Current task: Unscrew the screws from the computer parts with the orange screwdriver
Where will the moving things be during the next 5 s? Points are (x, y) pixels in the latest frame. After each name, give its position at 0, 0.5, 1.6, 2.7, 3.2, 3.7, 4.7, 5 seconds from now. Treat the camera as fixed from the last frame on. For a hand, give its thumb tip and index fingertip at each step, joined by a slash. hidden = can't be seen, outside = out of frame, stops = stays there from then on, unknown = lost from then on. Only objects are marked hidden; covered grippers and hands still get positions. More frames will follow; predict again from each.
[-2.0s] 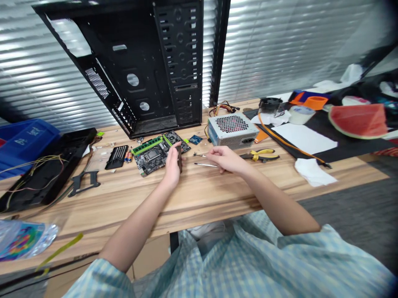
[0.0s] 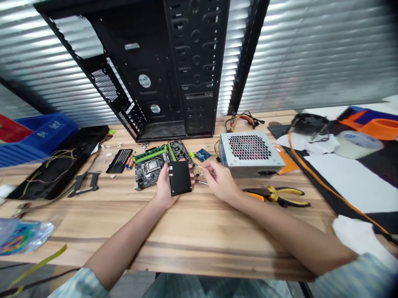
black 2.5-inch SSD: (180, 177) (170, 162) (175, 167) (178, 167) (178, 167) stops
left hand: (169, 161)/(186, 159) (177, 157)/(168, 147) (181, 166)/(174, 151) (183, 166)/(176, 149) (184, 166)/(177, 150) (185, 166)/(178, 150) stops
right hand: (204, 169)/(202, 171) (204, 172)/(204, 175) (202, 170)/(205, 180) (200, 170)/(204, 173) (201, 173)/(204, 173) (202, 176)/(205, 178) (202, 173)/(210, 182) (203, 174)/(209, 182)

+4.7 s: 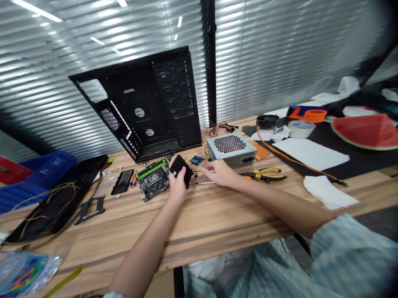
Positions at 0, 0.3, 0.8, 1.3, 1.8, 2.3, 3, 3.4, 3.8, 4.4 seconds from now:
small silver precision screwdriver: (205, 171) (202, 171) (198, 174) (203, 173) (203, 174) (204, 173) (203, 172) (204, 170) (202, 170) (199, 179)
left hand: (185, 166)/(177, 155) (186, 167)/(178, 155) (185, 166)/(179, 158) (187, 166)/(180, 157) (187, 166)/(180, 157) (186, 165)/(180, 157) (187, 165)/(181, 157) (189, 166)/(183, 157) (188, 165)/(182, 157) (167, 162)/(179, 161)
right hand: (200, 170)/(208, 177) (200, 171)/(207, 177) (203, 176)/(204, 177) (201, 174)/(205, 177) (201, 173)/(209, 180) (200, 171)/(209, 179) (202, 175)/(205, 178) (201, 173)/(202, 175) (199, 173)/(200, 175) (196, 179)/(200, 184)

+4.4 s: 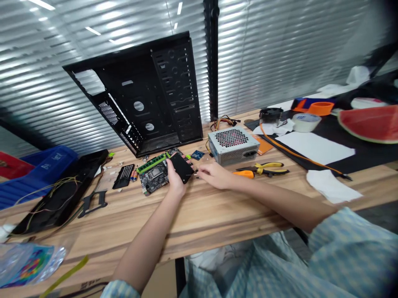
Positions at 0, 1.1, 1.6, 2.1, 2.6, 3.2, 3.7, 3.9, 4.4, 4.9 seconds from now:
right hand: (197, 173)/(201, 178) (196, 180)/(199, 184) (196, 175)/(204, 186) (197, 182)/(200, 183) (196, 180)/(202, 183) (196, 179)/(205, 187) (196, 182)/(202, 183) (196, 175)/(208, 184) (196, 180)/(201, 181) (195, 179)/(202, 183)

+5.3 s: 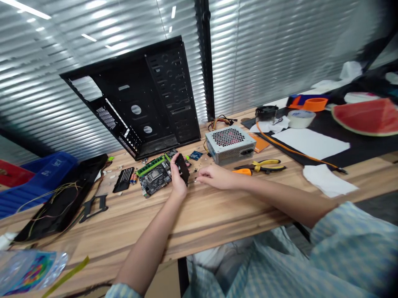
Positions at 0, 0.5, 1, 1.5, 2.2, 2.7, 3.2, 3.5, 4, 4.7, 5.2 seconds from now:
small silver precision screwdriver: (202, 176) (202, 178) (201, 178) (201, 178) (202, 177) (203, 174) (204, 174) (203, 173) (206, 168) (198, 171) (203, 165)
left hand: (172, 163)/(179, 154) (169, 161)/(179, 155) (170, 162)/(179, 153) (168, 161)/(177, 154) (168, 162)/(172, 153) (173, 161)/(169, 153) (177, 161)/(169, 153) (177, 161)/(169, 153) (177, 161)/(169, 152) (181, 165)/(171, 153) (174, 161)/(168, 153)
right hand: (196, 180)/(202, 185) (196, 182)/(201, 182) (198, 181)/(201, 185) (199, 183)/(199, 184) (197, 180)/(197, 176) (198, 176)/(202, 178) (199, 176)/(202, 181) (198, 177)/(199, 177) (200, 171)/(200, 170) (193, 179)/(195, 181) (199, 171)/(198, 172)

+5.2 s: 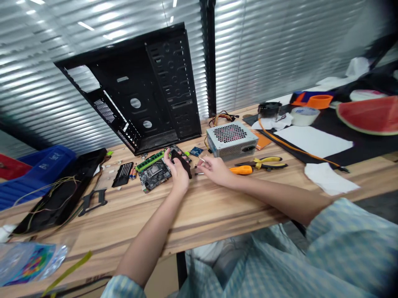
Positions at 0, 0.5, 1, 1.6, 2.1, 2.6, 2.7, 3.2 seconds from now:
black 2.5-inch SSD: (182, 162) (182, 164) (147, 166) (116, 220) (119, 224) (118, 226) (116, 226) (114, 229)
small silver precision screwdriver: (204, 161) (205, 161) (197, 183) hidden hidden hidden hidden hidden
left hand: (174, 156)/(168, 148) (178, 154)/(176, 150) (150, 158)/(147, 157) (117, 210)/(108, 204) (118, 218)/(110, 209) (112, 221)/(106, 214) (110, 221)/(104, 214) (90, 240)/(83, 234)
right hand: (199, 167)/(199, 168) (202, 164)/(201, 162) (199, 184)/(199, 186) (144, 174)/(145, 177) (118, 181)/(115, 178) (120, 177)/(124, 179) (119, 178)/(123, 179) (116, 179)/(116, 182)

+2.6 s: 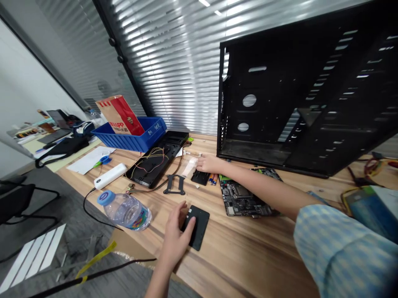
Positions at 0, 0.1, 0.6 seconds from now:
left hand: (192, 218)/(186, 203) (191, 218)/(185, 203) (175, 225)/(167, 210)

